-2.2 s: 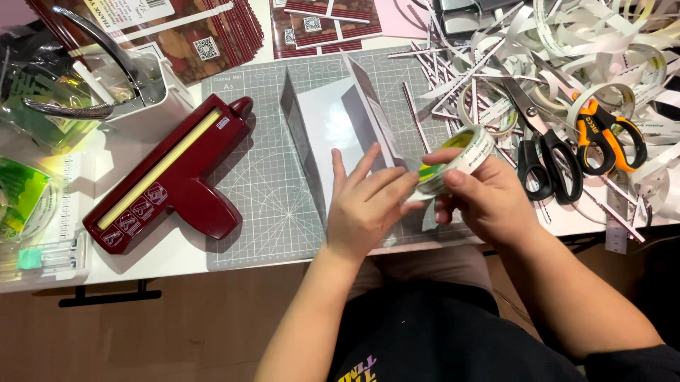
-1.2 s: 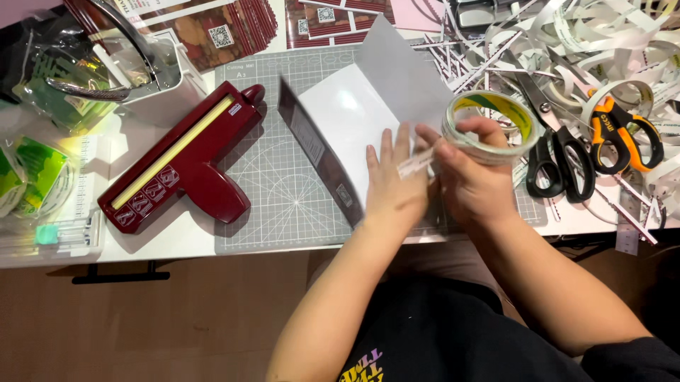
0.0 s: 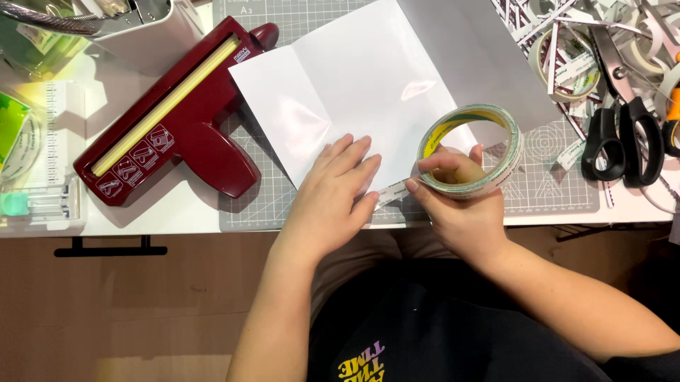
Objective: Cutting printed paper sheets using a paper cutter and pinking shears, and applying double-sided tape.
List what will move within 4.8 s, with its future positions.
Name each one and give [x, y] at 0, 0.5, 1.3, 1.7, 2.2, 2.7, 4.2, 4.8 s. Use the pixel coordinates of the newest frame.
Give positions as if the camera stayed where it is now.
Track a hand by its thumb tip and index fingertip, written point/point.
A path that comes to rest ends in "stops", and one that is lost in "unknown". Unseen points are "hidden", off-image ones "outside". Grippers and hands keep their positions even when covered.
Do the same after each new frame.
folded white printed paper sheet: [377, 101] [377, 100] [376, 96] [374, 91] [380, 99] [391, 96] [390, 95] [386, 102]
double-sided tape roll with green-yellow core: [469, 151] [470, 149] [507, 131] [506, 133] [502, 134] [497, 138] [538, 112] [432, 134]
left hand: [376, 192]/[379, 157] [383, 193]/[381, 153] [383, 192]/[402, 180] [386, 191]/[402, 184] [447, 233]/[423, 166] [450, 246]/[429, 199] [490, 193]/[469, 142] [421, 222]/[401, 195]
right hand: [406, 184]/[423, 168] [406, 180]/[421, 165] [444, 159]/[456, 140] [440, 159]/[453, 140] [441, 161]/[456, 141] [443, 163]/[453, 143] [481, 140]/[486, 122] [478, 170]/[467, 124]

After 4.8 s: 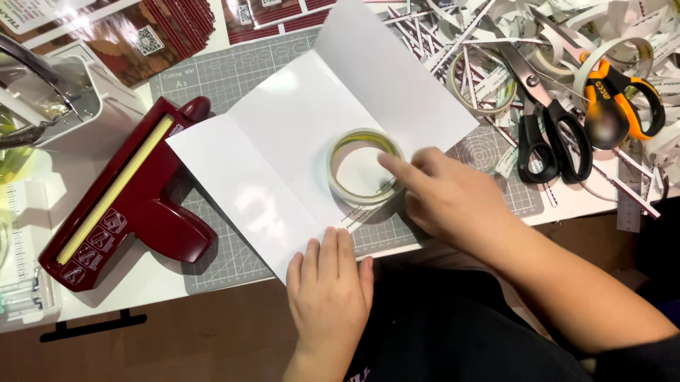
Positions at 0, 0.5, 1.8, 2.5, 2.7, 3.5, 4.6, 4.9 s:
folded white printed paper sheet: [319, 143] [331, 149] [327, 141] [329, 146] [328, 150] [329, 150] [337, 139] [331, 152]
double-sided tape roll with green-yellow core: [365, 167] [378, 167] [356, 180] [353, 181] [353, 182] [354, 183] [345, 175] [338, 179]
orange and black scissors: [600, 85] [598, 87] [431, 120] hidden hidden [488, 255] [580, 127] [537, 111]
thin white tape roll: [614, 68] [614, 68] [404, 119] [597, 4] stops
left hand: [366, 255]/[343, 232] [408, 208]/[405, 192] [388, 205]/[396, 194] [388, 204]/[401, 192] [387, 205]/[401, 195] [367, 214]/[402, 195] [424, 178]/[376, 152] [388, 177]/[374, 156]
right hand: [415, 193]/[395, 153] [606, 118]/[618, 83] [451, 154]/[454, 99] unknown

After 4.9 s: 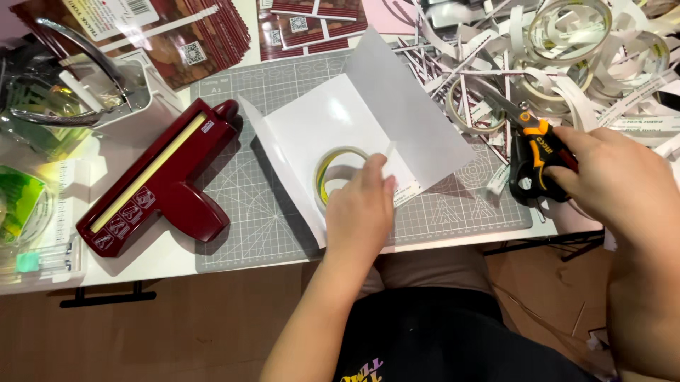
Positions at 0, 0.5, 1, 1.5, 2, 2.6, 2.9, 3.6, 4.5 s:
folded white printed paper sheet: [340, 149] [340, 149] [340, 149] [342, 166] [326, 166] [320, 172] [320, 167] stops
double-sided tape roll with green-yellow core: [346, 178] [504, 146] [646, 101] [652, 84] [439, 143] [435, 147] [437, 149] [430, 156] [433, 144]
left hand: [391, 180]/[380, 160] [458, 163]/[443, 146] [506, 191]/[469, 130] [372, 245]/[382, 244] [225, 229]/[239, 238] [368, 271]/[316, 238] [367, 258]/[380, 218] [371, 253]/[377, 228] [374, 253]/[381, 232]
right hand: [557, 169]/[559, 129] [496, 207]/[490, 151] [578, 122]/[608, 104] [592, 119]/[653, 83] [416, 198]/[417, 161] [406, 195]/[411, 164] [400, 205]/[405, 170] [397, 199]/[399, 174] [395, 185]/[394, 166]

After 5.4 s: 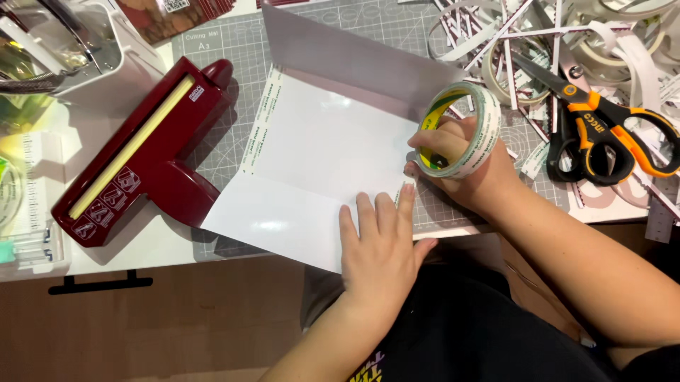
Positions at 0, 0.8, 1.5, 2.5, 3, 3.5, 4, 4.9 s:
folded white printed paper sheet: [335, 143] [346, 118] [352, 118] [348, 123] [348, 117] [352, 125] [368, 115] [357, 118]
double-sided tape roll with green-yellow core: [458, 131] [453, 156] [490, 110] [460, 138] [411, 154] [400, 163] [404, 161] [369, 177]
orange and black scissors: [590, 117] [590, 117] [590, 117] [590, 117] [590, 117] [590, 117] [598, 114] [521, 195]
left hand: [430, 239]/[406, 187] [460, 250]/[452, 204] [441, 230]/[407, 183] [465, 214]/[426, 155] [423, 224]/[397, 189] [361, 270]/[339, 229] [422, 218]/[400, 181] [388, 203]/[414, 185]
right hand: [413, 161]/[413, 143] [407, 191]/[405, 162] [451, 156]/[447, 144] [448, 157]/[458, 158] [448, 156]/[435, 151] [453, 176]/[433, 139] [619, 151]/[625, 102] [533, 233]/[527, 203]

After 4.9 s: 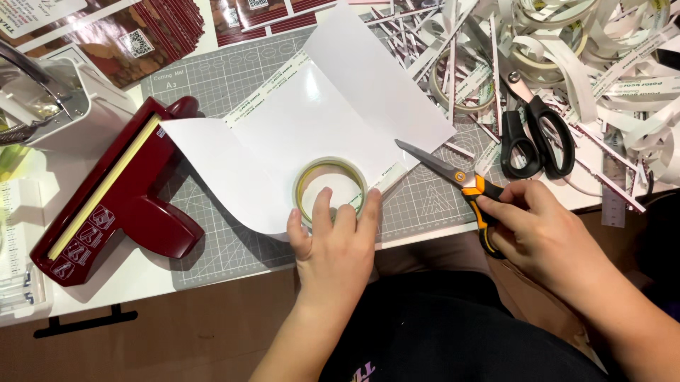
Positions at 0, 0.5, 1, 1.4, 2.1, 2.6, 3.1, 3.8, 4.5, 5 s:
folded white printed paper sheet: [313, 138] [314, 140] [311, 137] [313, 131] [326, 138] [327, 138] [336, 147] [327, 134] [296, 130] [287, 128]
double-sided tape roll with green-yellow core: [330, 191] [330, 189] [329, 191] [326, 189] [322, 187] [325, 185] [391, 169] [561, 71] [571, 67] [571, 67]
orange and black scissors: [478, 194] [506, 266] [476, 240] [472, 239] [595, 167] [536, 110] [535, 124] stops
thin white tape roll: [552, 8] [552, 8] [552, 8] [552, 8] [552, 8] [552, 8] [552, 8] [552, 8] [537, 22] [521, 35]
left hand: [351, 214]/[373, 195] [349, 208]/[375, 193] [349, 209]/[369, 197] [352, 212]/[367, 192] [401, 174]/[363, 140] [426, 198]/[372, 134] [416, 218]/[395, 188] [397, 200]/[413, 180] [326, 239]/[320, 213] [363, 209]/[353, 180]
right hand: [495, 229]/[485, 201] [545, 286]/[481, 271] [510, 243]/[451, 242] [505, 246]/[448, 227] [581, 204]/[608, 163] [552, 152]/[555, 111] [429, 227]/[417, 180] [598, 38]/[587, 32] outside [521, 93]/[521, 91]

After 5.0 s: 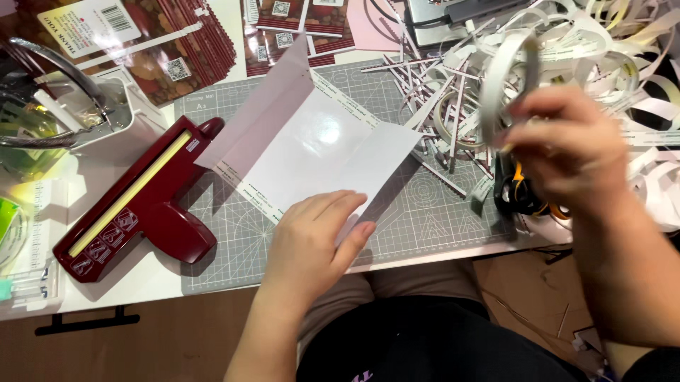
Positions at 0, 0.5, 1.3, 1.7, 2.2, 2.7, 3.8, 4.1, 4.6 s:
folded white printed paper sheet: [308, 151] [305, 159] [305, 159] [305, 159] [294, 169] [303, 160] stops
thin white tape roll: [510, 90] [408, 193] [432, 214] [439, 208] [454, 153] [371, 208] [360, 209] [359, 209] [362, 196]
left hand: [370, 225]/[362, 199] [377, 203]/[376, 179] [422, 237]/[424, 225] [397, 245]/[378, 218] [297, 245]/[307, 225] [309, 251]/[312, 232] [311, 260]/[303, 230] [317, 262]/[302, 229] [319, 262]/[303, 219]
right hand: [510, 136]/[510, 135] [441, 218]/[442, 209] [489, 209]/[433, 206] [448, 261]/[429, 244] [406, 198]/[412, 184] [337, 244]/[343, 230] [337, 247]/[338, 241] [334, 247]/[335, 240] [347, 237]/[344, 230]

